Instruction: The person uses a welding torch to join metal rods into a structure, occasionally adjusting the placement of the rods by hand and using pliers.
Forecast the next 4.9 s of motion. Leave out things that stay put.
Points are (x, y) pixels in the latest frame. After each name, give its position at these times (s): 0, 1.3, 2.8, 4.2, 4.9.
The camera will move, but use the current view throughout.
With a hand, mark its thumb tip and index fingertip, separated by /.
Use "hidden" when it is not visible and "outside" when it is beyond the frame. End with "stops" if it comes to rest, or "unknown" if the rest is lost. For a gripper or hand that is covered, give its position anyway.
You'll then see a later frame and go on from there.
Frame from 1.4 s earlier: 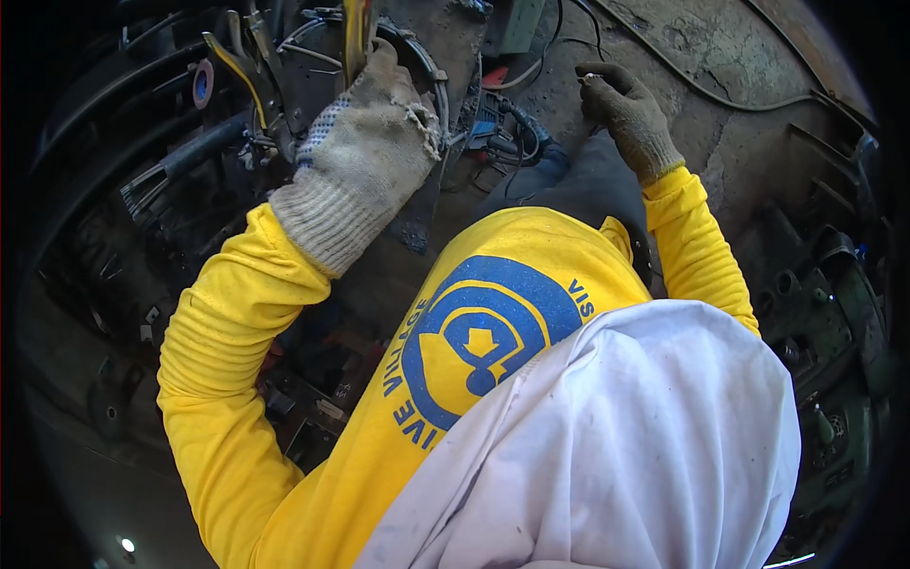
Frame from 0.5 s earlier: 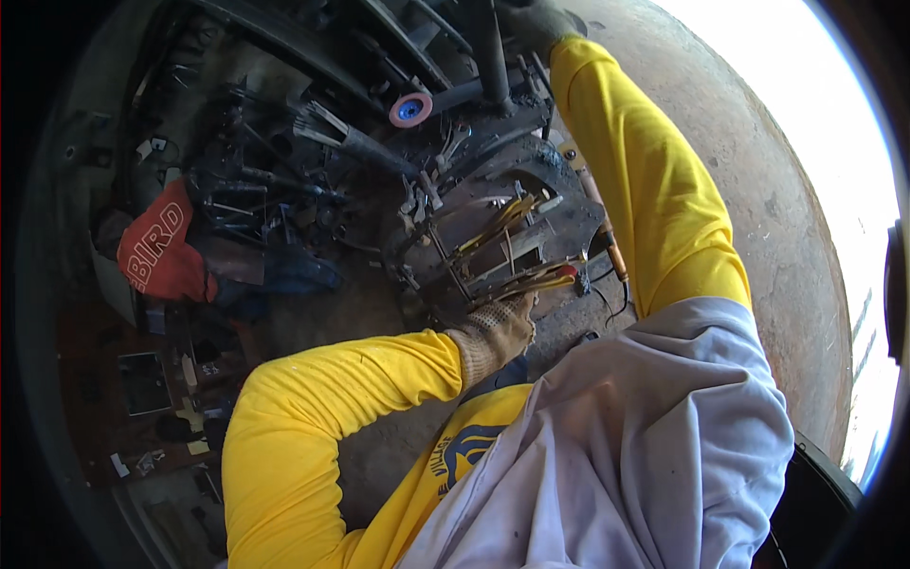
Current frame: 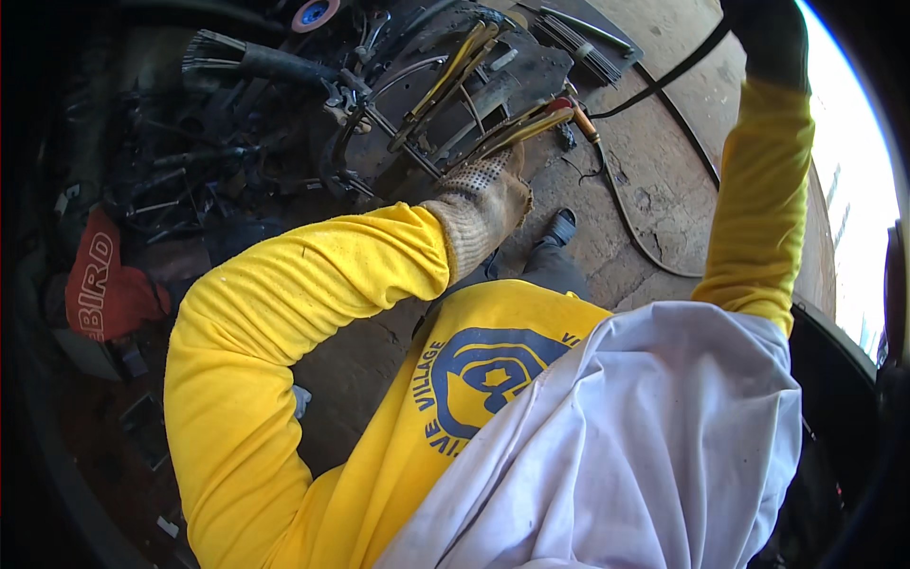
curved metal rod frame: (405, 135) (483, 205) hidden hidden hidden
left hand: (481, 213)/(489, 197) (459, 187)/(473, 164) (459, 197)/(478, 169) unknown

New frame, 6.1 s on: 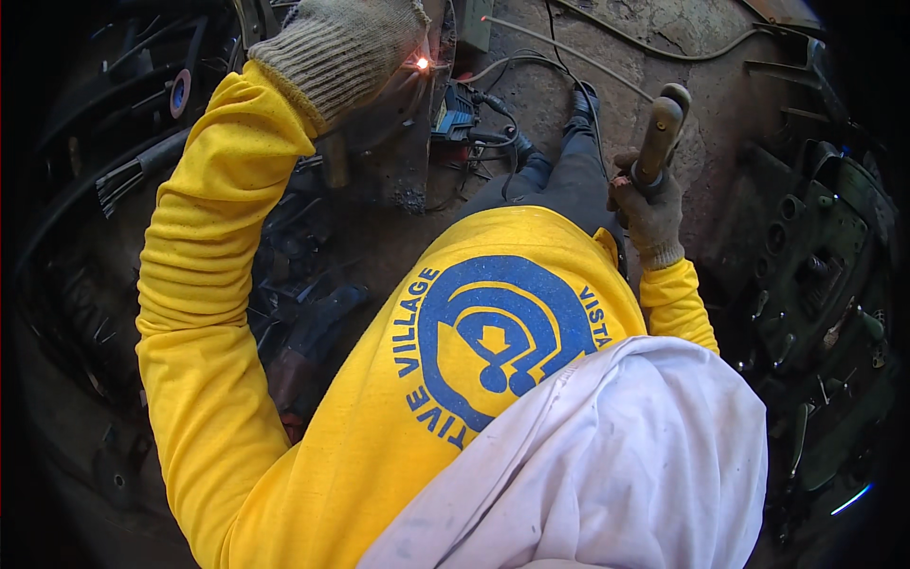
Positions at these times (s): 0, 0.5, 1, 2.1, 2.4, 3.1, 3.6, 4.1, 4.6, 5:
welding electrode holder: (658, 139) (609, 144) (602, 141) (600, 131) (650, 143) (678, 129) (694, 124) (736, 91) hidden hidden
curved metal rod frame: hidden hidden hidden hidden hidden hidden (399, 80) (266, 64) (304, 32) (313, 48)
yellow locking pliers with red tip: hidden hidden hidden hidden hidden hidden hidden outside outside (334, 5)
right hand: (615, 179)/(619, 158) (584, 197)/(589, 167) (577, 198)/(582, 166) (580, 188)/(581, 167) (602, 184)/(606, 162) (626, 166)/(626, 147) (643, 155)/(642, 137) (679, 116)/(677, 99) outside outside

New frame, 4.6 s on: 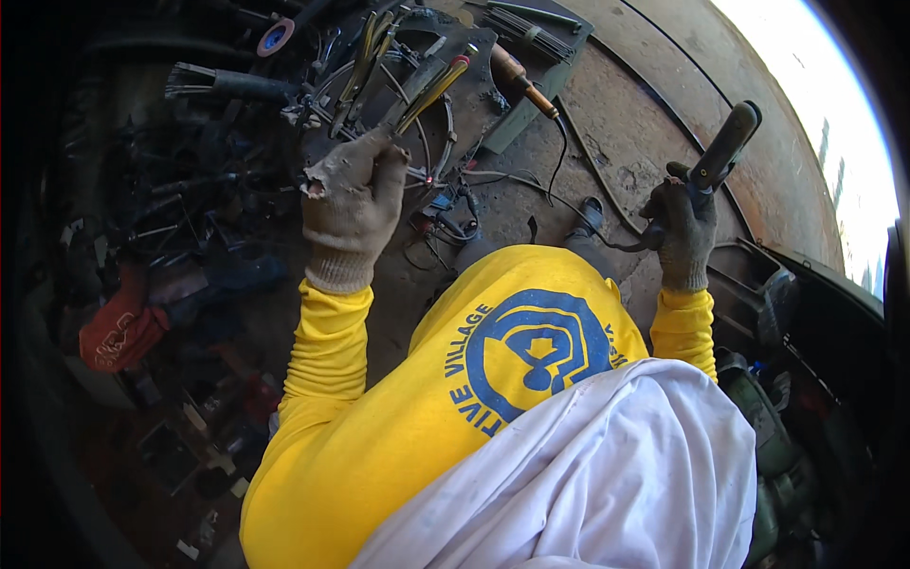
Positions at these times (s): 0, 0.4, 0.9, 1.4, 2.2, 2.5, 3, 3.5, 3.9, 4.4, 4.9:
welding electrode holder: (722, 149) (658, 67) (611, 25) (549, 18) (517, 28) (516, 30) (514, 32) (513, 31) (515, 23) (514, 27) (514, 33)
curved metal rod frame: (391, 121) (388, 122) (365, 109) (365, 108) (376, 133) (378, 139) (378, 134) (378, 133) (376, 127) (374, 113) (376, 128)
left hand: (407, 162)/(398, 142) (383, 151)/(366, 153) (389, 125)/(292, 131) (406, 120)/(303, 151) (415, 147)/(360, 156) (408, 163)/(355, 171) (419, 157)/(395, 156) (410, 162)/(396, 162) (413, 146)/(351, 162) (387, 121)/(354, 130) (421, 137)/(371, 159)
right hand: (670, 180)/(671, 164) (639, 117)/(628, 103) (606, 75)/(594, 60) (567, 55)/(549, 42) (547, 55)/(526, 44) (547, 56)/(526, 47) (543, 57)/(521, 46) (542, 58)/(520, 45) (543, 56)/(530, 49) (541, 52)/(526, 46) (543, 60)/(524, 49)

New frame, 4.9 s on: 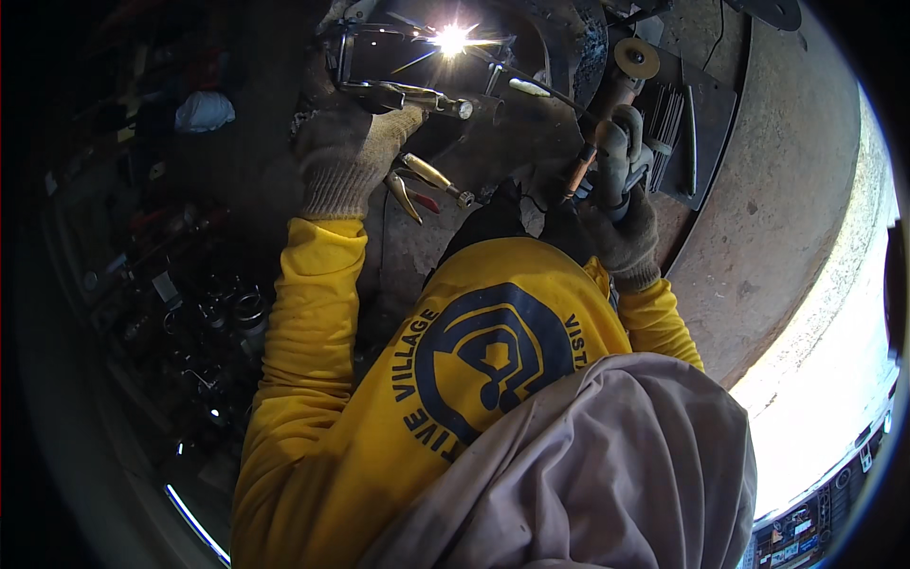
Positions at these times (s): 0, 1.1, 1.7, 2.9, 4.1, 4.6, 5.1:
welding electrode holder: (619, 159) (621, 158) (613, 154) (684, 183) hidden hidden hidden
curved metal rod frame: (419, 64) (421, 62) (422, 61) (423, 50) (442, 47) (439, 42) (429, 56)
left hand: (427, 122)/(387, 79) (386, 120)/(404, 103) (410, 123)/(403, 93) (415, 91)/(343, 49) (439, 72)/(346, 20) (428, 85)/(349, 36) (425, 94)/(338, 38)
right hand: (586, 206)/(601, 173) (587, 203)/(600, 177) (582, 201)/(595, 170) (618, 206)/(630, 184) unknown

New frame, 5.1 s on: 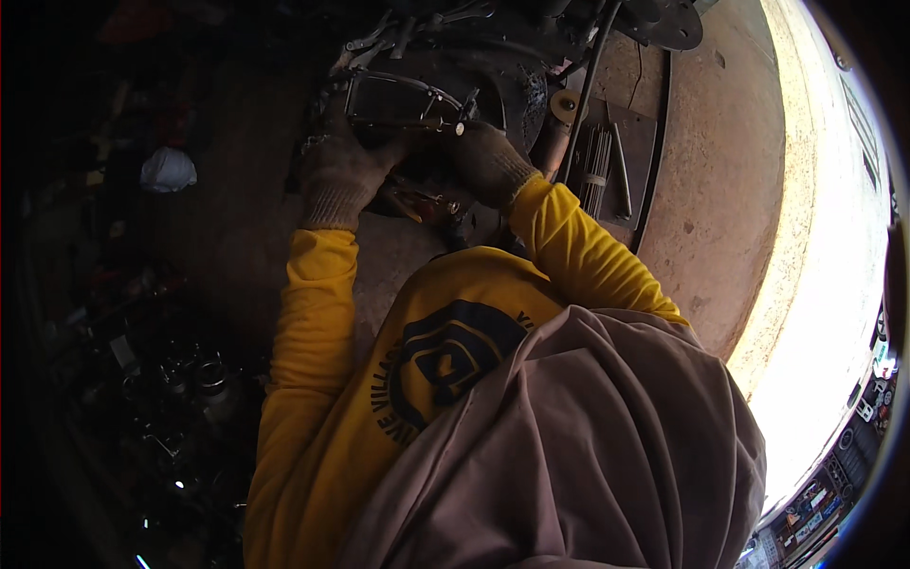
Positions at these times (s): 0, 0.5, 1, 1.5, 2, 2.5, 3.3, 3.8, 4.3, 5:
curved metal rod frame: (405, 111) (407, 112) (392, 128) (397, 117) (397, 117) (397, 117) (391, 81) (381, 83) (338, 100) (431, 131)
yellow locking pliers with red tip: (424, 203) (424, 203) (399, 198) (421, 201) (441, 203) (461, 206) hidden hidden hidden hidden
yellow-handled locking pliers: (415, 127) (415, 127) (412, 134) (396, 131) (378, 127) (378, 127) hidden hidden (500, 107) (528, 32)
silver locking pliers: (370, 43) (370, 43) (370, 43) (370, 43) (370, 43) (370, 43) (370, 43) (370, 43) (370, 43) (399, 44)
left hand: (410, 136)/(341, 85) (406, 135)/(343, 88) (343, 171)/(311, 141) (468, 217)/(448, 174) (485, 214)/(472, 180) (457, 260)/(424, 220) (458, 133)/(460, 101) (479, 132)/(477, 109) (453, 118)/(436, 103) (418, 22)/(410, 30)
right hand: (444, 152)/(438, 135) (428, 146)/(422, 140) (478, 149)/(465, 157) (470, 211)/(452, 198) (488, 231)/(470, 195) (484, 234)/(474, 210) (526, 47)/(510, 39) (510, 53)/(521, 38) (478, 128)/(480, 103) (540, 44)/(545, 29)

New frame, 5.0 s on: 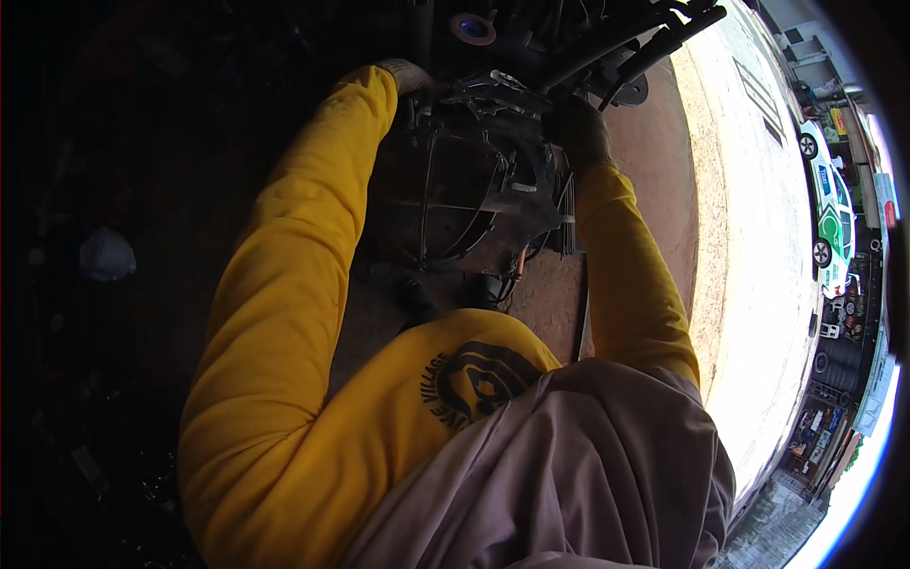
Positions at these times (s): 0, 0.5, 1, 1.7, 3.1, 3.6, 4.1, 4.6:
yellow-handled locking pliers: (505, 97) (467, 96) stops
silver locking pliers: (417, 108) (403, 121) (397, 120) (400, 77) (423, 92) hidden hidden hidden
left hand: (441, 88)/(424, 95) (424, 97)/(422, 105) (410, 96)/(407, 100) (422, 39)/(443, 31) (458, 73)/(456, 73) (466, 81)/(459, 72) (467, 81)/(459, 71) (462, 74)/(453, 66)
right hand: (546, 112)/(545, 99) (500, 121)/(508, 108) (468, 114)/(469, 101) (514, 108)/(512, 99) (578, 253)/(576, 244) (567, 279)/(566, 273) stops

